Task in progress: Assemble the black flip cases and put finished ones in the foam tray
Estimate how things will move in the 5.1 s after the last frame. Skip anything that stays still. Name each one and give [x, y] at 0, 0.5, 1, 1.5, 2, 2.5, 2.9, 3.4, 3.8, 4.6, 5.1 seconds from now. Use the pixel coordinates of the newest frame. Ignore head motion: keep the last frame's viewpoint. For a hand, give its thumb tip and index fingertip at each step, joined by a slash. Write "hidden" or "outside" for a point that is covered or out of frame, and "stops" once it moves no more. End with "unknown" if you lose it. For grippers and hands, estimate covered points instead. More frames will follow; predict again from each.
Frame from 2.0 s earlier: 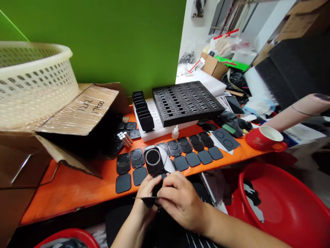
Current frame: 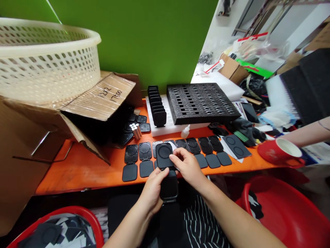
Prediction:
black three-panel flip case: [169, 187] [169, 187] [169, 187] [182, 157] [152, 168] [164, 178] [171, 184] [174, 185] [174, 185] [171, 183] [171, 184]
white backing paper: [174, 148] [174, 148] [176, 160] [138, 143] [170, 152] [179, 163] [187, 172] [188, 172] [189, 172] [186, 170] [186, 170]
small white glue bottle: [186, 132] [186, 132] [186, 132] [186, 132] [186, 132] [186, 134] [188, 137] [183, 137] [184, 136] [189, 142] [190, 144]
left hand: [171, 169]/[172, 166] [171, 166]/[173, 165] [171, 165]/[173, 167] [132, 156]/[138, 154] [161, 173]/[159, 159] [172, 186]/[170, 172] [179, 186]/[178, 178] [183, 188]/[182, 179] [183, 188]/[182, 180] [180, 185]/[178, 177] [180, 185]/[178, 177]
right hand: [171, 156]/[173, 158] [171, 156]/[172, 159] [166, 156]/[171, 147] [197, 130]/[192, 136] [182, 188]/[172, 183] [189, 130]/[186, 130] [187, 132]/[188, 133] [178, 133]/[179, 135] [179, 132]/[179, 134] [186, 136]/[186, 140] [185, 141]/[186, 141]

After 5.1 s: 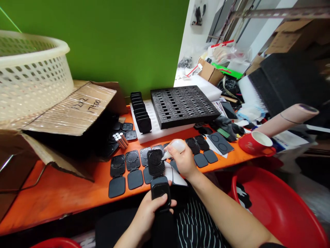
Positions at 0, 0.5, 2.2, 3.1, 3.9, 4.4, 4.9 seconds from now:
black three-panel flip case: [160, 192] [139, 186] [166, 182] [158, 184] [147, 182] [148, 185] [152, 185]
white backing paper: [175, 175] [155, 169] hidden hidden hidden hidden hidden
small white glue bottle: [175, 148] [173, 134] stops
gray pad with circle: hidden [218, 138] [218, 138] [178, 164] [169, 187] [173, 187] [172, 188]
gray pad with circle: hidden [225, 147] [224, 145] [177, 183] [171, 203] [162, 204] [160, 206]
white backing sheet: hidden [222, 143] [220, 142] [178, 173] [170, 196] stops
left hand: [168, 193]/[168, 184] [149, 187]/[147, 177] [176, 185]/[173, 177] [164, 184]/[165, 174] [162, 187]/[157, 173] [158, 196]/[160, 179] unknown
right hand: [169, 146]/[170, 145] [174, 134]/[172, 132] [218, 149]/[223, 140] [176, 182]/[173, 167] [163, 184]/[158, 180] [175, 108]/[172, 109] [161, 97]/[160, 99]

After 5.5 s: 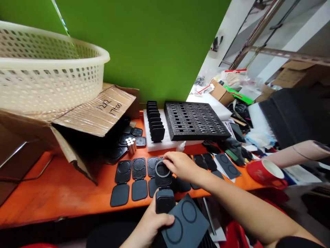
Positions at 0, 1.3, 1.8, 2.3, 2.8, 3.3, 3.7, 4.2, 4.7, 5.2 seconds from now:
black three-panel flip case: [165, 201] [162, 202] [168, 207] [167, 208] [171, 209] stops
gray pad with circle: [190, 212] [190, 208] [188, 199] [193, 172] [168, 176] stops
gray pad with circle: [175, 231] [180, 234] outside [177, 247] outside [180, 247] outside [181, 247] outside outside
white backing sheet: [185, 222] [188, 216] [196, 239] [194, 237] [196, 240] [196, 239] [197, 240] [197, 238] [198, 239] [198, 242]
silver magnet ring: [163, 169] [151, 169] [162, 168] [162, 171] hidden hidden hidden hidden hidden hidden
left hand: [172, 221]/[171, 195] [175, 214]/[171, 198] [176, 226]/[174, 198] [174, 229]/[171, 194] [176, 232]/[170, 194] [177, 232]/[172, 195] [177, 233]/[173, 195] [178, 232]/[171, 193] [178, 233]/[176, 199] [177, 236]/[179, 206]
right hand: [164, 161]/[163, 162] [200, 199]/[200, 208] [185, 201]/[184, 204] [197, 175]/[199, 178] [174, 177]/[176, 179] [174, 177]/[176, 179] [174, 177]/[176, 180] [174, 176]/[176, 180] [174, 176]/[177, 181] [169, 179]/[175, 169]

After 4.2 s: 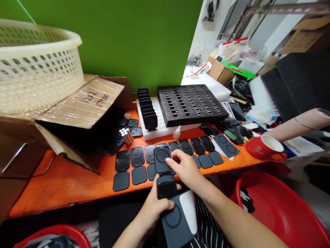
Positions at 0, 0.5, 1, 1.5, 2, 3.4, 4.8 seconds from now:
black three-panel flip case: [166, 188] [167, 188] [166, 189] [173, 189] [188, 145] [177, 95] [177, 95]
gray pad with circle: [162, 159] [163, 159] [162, 160] [173, 157] [205, 124] [181, 105] [181, 105]
gray pad with circle: [173, 218] [173, 220] [173, 221] [177, 224] [168, 206] [165, 181] [221, 143]
white backing sheet: [188, 210] [188, 211] [188, 214] [194, 219] [188, 205] [172, 166] [229, 139]
left hand: [172, 207]/[167, 175] [172, 208]/[172, 179] [172, 210]/[174, 185] [180, 215]/[181, 195] [173, 196]/[173, 185] [167, 177]/[157, 162] [178, 177]/[183, 171]
right hand: [168, 159]/[170, 163] [167, 159]/[171, 163] [163, 163]/[169, 153] [171, 150]/[170, 155] [210, 115]/[205, 122] [182, 168]/[175, 164] [195, 158]/[189, 156]

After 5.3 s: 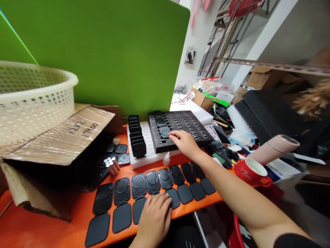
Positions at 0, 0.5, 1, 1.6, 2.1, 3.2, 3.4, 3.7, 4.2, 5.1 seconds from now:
gray pad with circle: [211, 169] [211, 169] [211, 169] [211, 169] [211, 169] [211, 169] [210, 168] [213, 169] [174, 229] [186, 246]
white backing sheet: [217, 165] [217, 165] [217, 165] [217, 165] [217, 165] [217, 165] [216, 163] [217, 166] [182, 207] hidden
left hand: [168, 208]/[173, 200] [169, 203]/[171, 199] [167, 207]/[172, 199] [170, 206]/[172, 196] [171, 207]/[172, 197] [169, 207]/[172, 199] [169, 208]/[172, 200] [168, 209]/[172, 200] [170, 210]/[176, 205] [188, 228]/[189, 232]
right hand: [170, 137]/[165, 137] [159, 125]/[158, 125] [155, 122]/[156, 122] [157, 121]/[157, 121] [170, 162]/[170, 166] [213, 175]/[211, 171] [210, 176]/[214, 167] [221, 173]/[215, 165] [187, 226]/[177, 215] [198, 228]/[200, 233]

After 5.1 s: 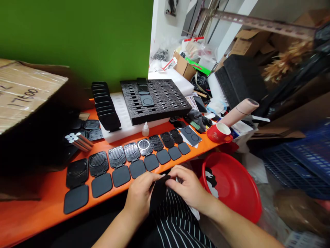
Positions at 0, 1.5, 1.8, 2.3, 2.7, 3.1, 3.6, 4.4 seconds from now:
gray pad with circle: [158, 192] [150, 147] [145, 146] [144, 146] stops
left hand: [160, 179]/[161, 182] [153, 175]/[155, 165] [153, 171]/[154, 162] [152, 171]/[154, 162] [153, 170]/[154, 161] [152, 170]/[154, 162] [152, 170]/[154, 162] [150, 175]/[155, 167]
right hand: [169, 179]/[171, 181] [153, 147]/[153, 143] [148, 144]/[148, 142] [146, 145]/[146, 142] [146, 145]/[146, 142] [146, 145]/[145, 142] [142, 145]/[145, 140] [144, 141]/[142, 139]

